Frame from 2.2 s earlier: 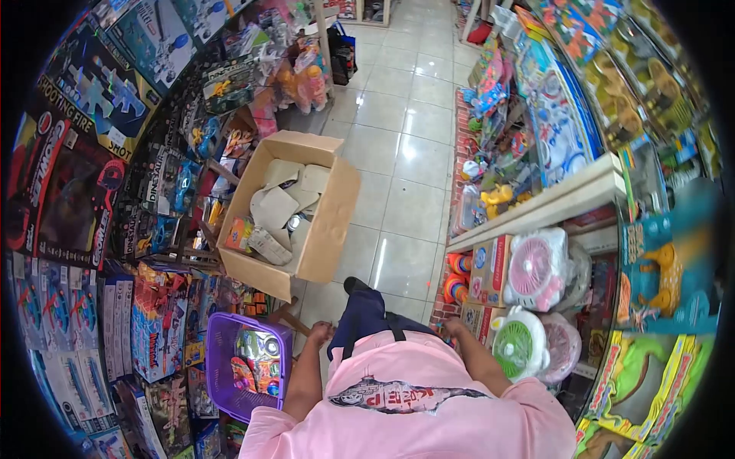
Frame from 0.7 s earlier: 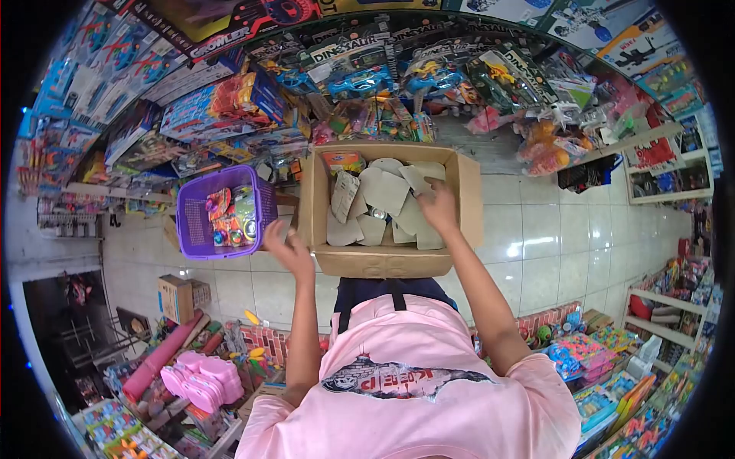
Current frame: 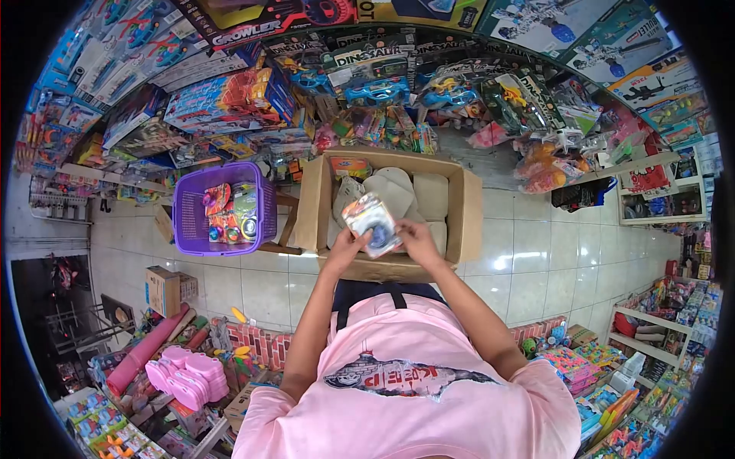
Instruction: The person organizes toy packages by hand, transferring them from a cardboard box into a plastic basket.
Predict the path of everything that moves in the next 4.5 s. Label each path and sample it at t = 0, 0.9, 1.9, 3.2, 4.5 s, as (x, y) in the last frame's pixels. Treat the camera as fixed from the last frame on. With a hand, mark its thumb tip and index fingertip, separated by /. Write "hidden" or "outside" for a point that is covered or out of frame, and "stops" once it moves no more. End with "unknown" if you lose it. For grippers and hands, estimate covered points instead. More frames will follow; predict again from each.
white pack with blue spinning top: (372, 225) (349, 233) (279, 315) (194, 295) (230, 223)
red pack with blue-purple yo-yo: (389, 193) (361, 209) (295, 305) (209, 223) (212, 220)
left hand: (367, 232)/(366, 221) (340, 227)/(338, 219) (281, 315)/(280, 310) (181, 293)/(184, 291) (220, 229)/(217, 216)
right hand: (397, 229)/(393, 227) (388, 227)/(390, 220) (300, 309)/(298, 297) (206, 225)/(216, 215) (224, 227)/(237, 224)

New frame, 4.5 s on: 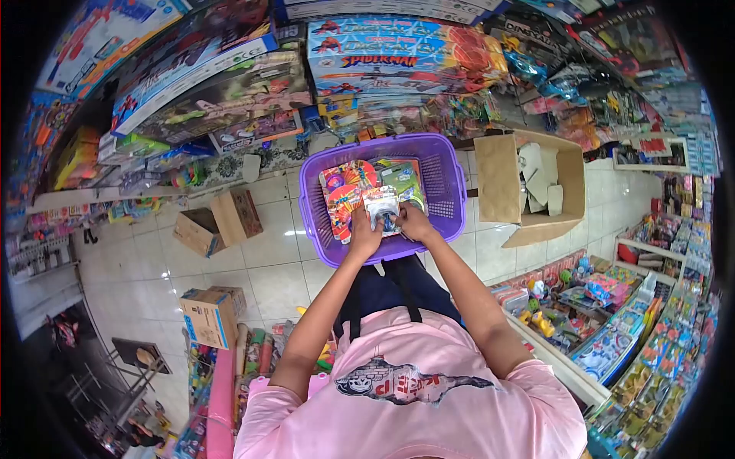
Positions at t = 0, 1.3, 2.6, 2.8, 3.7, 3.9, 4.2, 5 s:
blue pack with silver spinning top: hidden hidden (549, 188) (549, 188) (569, 191) (556, 193) (538, 199) (562, 214)
blue pack with silver spinning top: hidden hidden (602, 200) (602, 200) (602, 200) (602, 200) (552, 188) (598, 228)
left hand: (383, 220)/(365, 205) (402, 281)/(394, 280) (463, 228)/(458, 229) (501, 229)/(490, 229) (566, 180)/(565, 186) (558, 185)/(550, 182) (548, 194)/(537, 189) (572, 208)/(566, 202)
right hand: (388, 217)/(397, 210) (473, 336)/(471, 339) (574, 206)/(573, 206) (600, 178)/(601, 173) (587, 208)/(588, 202) (577, 212)/(577, 205) (548, 190)/(552, 179) (594, 230)/(593, 230)

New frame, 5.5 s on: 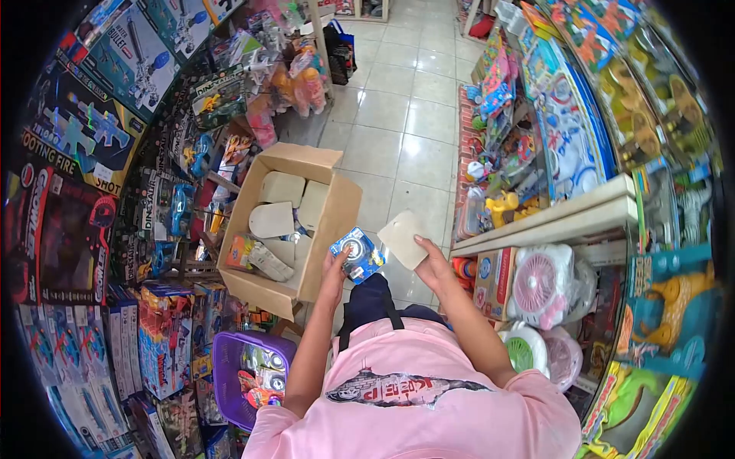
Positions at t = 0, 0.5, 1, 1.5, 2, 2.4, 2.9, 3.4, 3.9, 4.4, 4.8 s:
blue pack with silver spinning top: (357, 256) (386, 333) (359, 389) (331, 431) (310, 443) (254, 419) (222, 395) (215, 394) (226, 397) (249, 398) (272, 395)
blue pack with silver spinning top: (405, 239) (445, 346) (422, 402) (381, 449) outside (293, 447) (251, 416) (248, 397) (250, 406) (247, 402) (244, 398)
left hand: (346, 249)/(348, 243) (381, 337)/(382, 329) (353, 400)/(354, 390) (322, 442)/(325, 434) (300, 457)/(302, 449) (237, 431)/(240, 421) (201, 405)/(205, 397) (193, 403)/(196, 394) (204, 407)/(207, 401) (230, 411)/(231, 399) (257, 415)/(256, 403)
right hand: (418, 238)/(408, 232) (470, 328)/(447, 325) (436, 397)/(423, 390) (399, 444)/(384, 437) outside/(352, 457) (302, 442)/(287, 437) (254, 420)/(262, 410) (240, 394)/(259, 388) (245, 406)/(263, 403) (234, 416)/(249, 406) (267, 411)/(279, 406)

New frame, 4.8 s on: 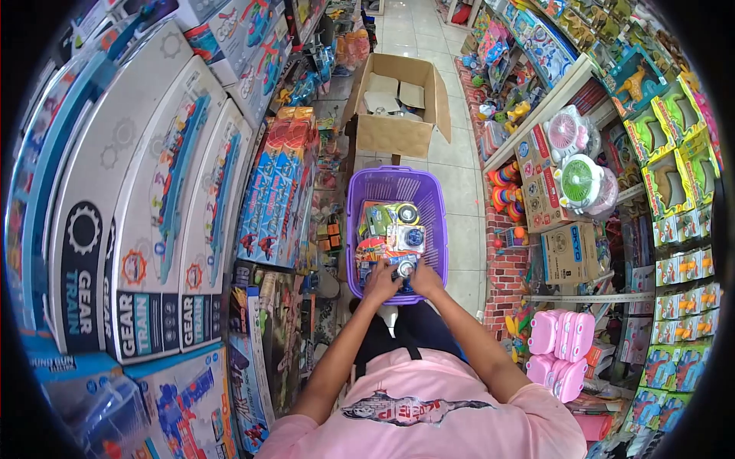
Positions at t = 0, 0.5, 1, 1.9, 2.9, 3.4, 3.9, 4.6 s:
white pack with red spinning top: hidden hidden hidden (392, 118) (392, 118) (392, 118) (392, 118) (388, 103)
left hand: (402, 278)/(395, 266) (414, 280)/(411, 270) (400, 338)/(398, 340) (455, 263)/(449, 267) (450, 201)/(448, 209) (435, 201)/(436, 204) (412, 102)/(409, 106) (391, 114)/(388, 115)
right hand: (411, 272)/(421, 264) (432, 274)/(434, 258) (500, 336)/(499, 337) (526, 275)/(523, 277) (505, 160)/(505, 163) (473, 135)/(472, 136) (405, 72)/(401, 74) (400, 86)/(393, 86)

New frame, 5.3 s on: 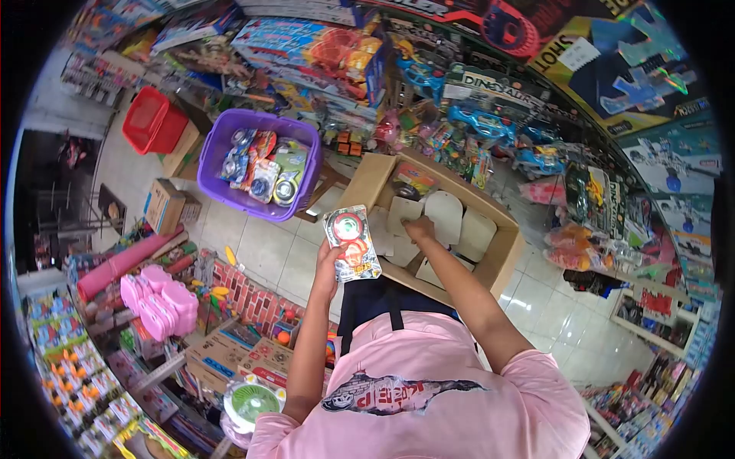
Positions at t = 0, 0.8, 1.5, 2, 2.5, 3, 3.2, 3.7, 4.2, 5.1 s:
white pack with red spinning top: (351, 243) (277, 268) (217, 278) (205, 256) (205, 202) (246, 158) (266, 149) stops
blue pack with silver spinning top: (403, 216) (347, 227) (248, 219) (249, 179) (257, 186) stops
left hand: (344, 248)/(344, 231) (266, 274)/(267, 259) (210, 277)/(212, 269) (198, 253)/(200, 249) (200, 197)/(203, 197) (242, 148)/(241, 151) (250, 151)/(244, 143) (210, 168)/(208, 160) (245, 279)/(247, 272) (311, 258)/(313, 254)
right hand: (401, 225)/(413, 230) (364, 212)/(349, 204) (250, 210)/(247, 209) (244, 188)/(251, 165) (245, 182)/(274, 159) (256, 152)/(259, 160) (276, 148)/(283, 150) (276, 164)/(283, 160) (325, 309)/(335, 316) (409, 356)/(406, 355)

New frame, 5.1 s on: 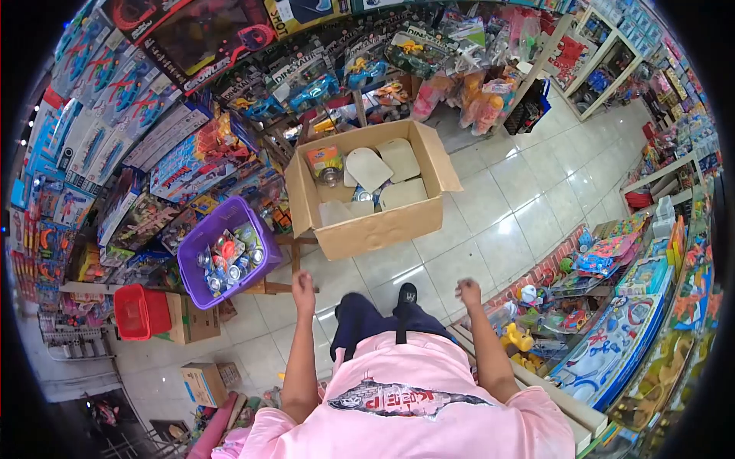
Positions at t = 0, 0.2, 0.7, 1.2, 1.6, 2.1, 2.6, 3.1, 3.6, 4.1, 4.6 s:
light blue pack with green spinning top: (403, 194) (403, 194) (395, 200) (395, 189) (351, 168) (334, 192) (336, 191) (357, 192) (350, 302) (275, 338) (225, 347)
red pack with pink yo-yo: (367, 168) (367, 168) (367, 168) (367, 168) (367, 168) (365, 170) (377, 164) (360, 225) (370, 327) (310, 374) (259, 391)
left hand: (308, 275)/(308, 273) (311, 235)/(309, 231) (376, 198)/(376, 196) (372, 183)/(374, 184) (316, 159)/(346, 162) (327, 180)/(327, 182) (331, 180)/(335, 181) (341, 198)/(360, 206) (351, 323)/(360, 304) (272, 337)/(282, 326) (221, 348)/(230, 339)
right hand: (459, 280)/(458, 284) (459, 231)/(456, 232) (397, 188)/(400, 180) (403, 180)/(403, 176) (371, 154)/(365, 150) (371, 172)/(384, 157) (383, 168)/(383, 169) (386, 237)/(374, 218) (390, 345)/(399, 333) (319, 385)/(326, 377) (262, 402)/(267, 399)

